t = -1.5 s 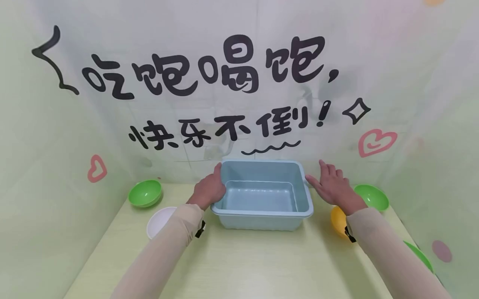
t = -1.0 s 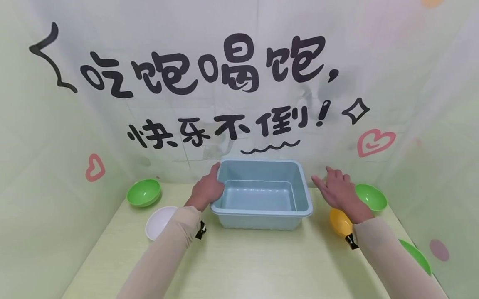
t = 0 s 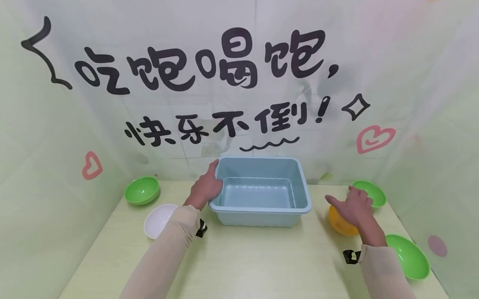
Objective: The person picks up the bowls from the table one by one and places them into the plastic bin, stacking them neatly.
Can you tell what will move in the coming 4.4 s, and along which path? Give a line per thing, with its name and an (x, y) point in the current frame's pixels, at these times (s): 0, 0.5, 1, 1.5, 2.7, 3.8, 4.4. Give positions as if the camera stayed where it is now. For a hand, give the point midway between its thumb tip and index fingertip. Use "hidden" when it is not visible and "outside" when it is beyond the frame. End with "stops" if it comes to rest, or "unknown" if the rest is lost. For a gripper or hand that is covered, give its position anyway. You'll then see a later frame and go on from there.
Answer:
orange plastic bowl: (344, 219) (344, 219) (344, 219) (344, 219) (343, 216) (343, 201) (342, 188)
right hand: (332, 192) (338, 200) (340, 210) (338, 216) (336, 214) (334, 199) (333, 185)

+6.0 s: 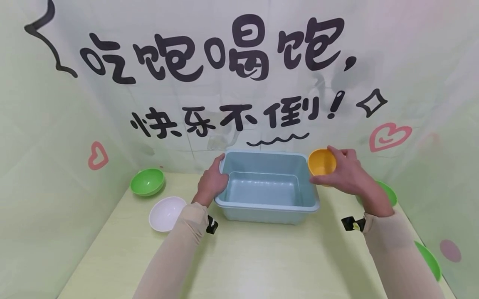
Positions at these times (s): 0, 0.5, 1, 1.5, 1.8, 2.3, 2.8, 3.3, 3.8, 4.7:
orange plastic bowl: (324, 165) (313, 159) (300, 154) (282, 153) (277, 153) (271, 153) (265, 158) (262, 162) (260, 168) (261, 176)
right hand: (313, 162) (303, 156) (289, 151) (272, 152) (266, 153) (261, 154) (255, 158) (252, 162) (250, 168) (251, 176)

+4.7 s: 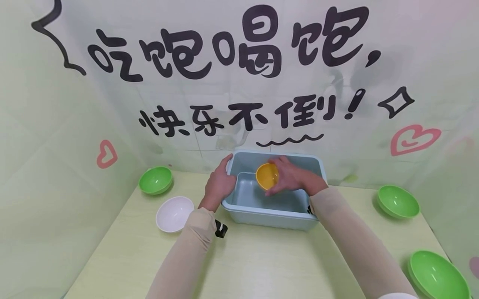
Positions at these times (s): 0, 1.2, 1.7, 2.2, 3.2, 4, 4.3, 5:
orange plastic bowl: (270, 178) (276, 188) (282, 192) (282, 193) (277, 189) stops
right hand: (260, 177) (266, 187) (270, 192) (272, 193) (272, 187) (274, 185) (273, 180) (272, 163)

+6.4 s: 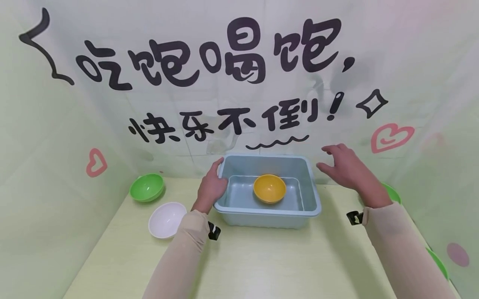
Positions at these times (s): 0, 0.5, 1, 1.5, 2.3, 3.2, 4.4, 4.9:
green plastic bowl: (428, 264) (428, 264) (428, 264) (428, 264) (428, 264) (417, 262) (422, 253) (423, 227)
right hand: (314, 157) (334, 166) (358, 185) (374, 202) (396, 235) (402, 255) (409, 244) (414, 218)

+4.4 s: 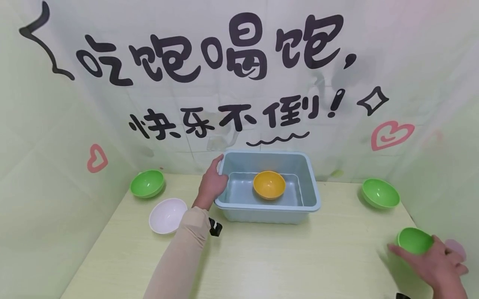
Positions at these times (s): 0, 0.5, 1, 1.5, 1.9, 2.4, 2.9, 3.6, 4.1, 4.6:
green plastic bowl: (421, 248) (422, 223) (411, 202) (391, 182) (371, 168) (350, 162) (329, 154) (306, 153) (297, 153) (287, 151)
right hand: (407, 240) (412, 215) (401, 194) (379, 175) (359, 163) (337, 159) (316, 153) (293, 153) (285, 153) (275, 153)

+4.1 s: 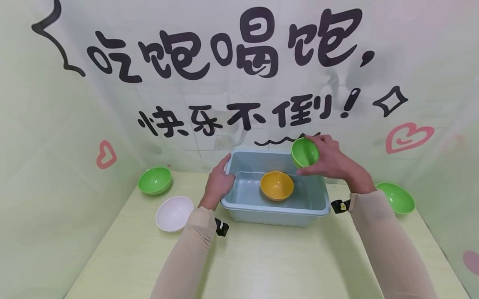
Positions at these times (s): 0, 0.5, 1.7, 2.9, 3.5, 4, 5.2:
green plastic bowl: (308, 154) (297, 153) (279, 160) (273, 174) (273, 179) (275, 182) (279, 186)
right hand: (294, 154) (284, 154) (267, 162) (262, 175) (263, 179) (265, 183) (272, 185)

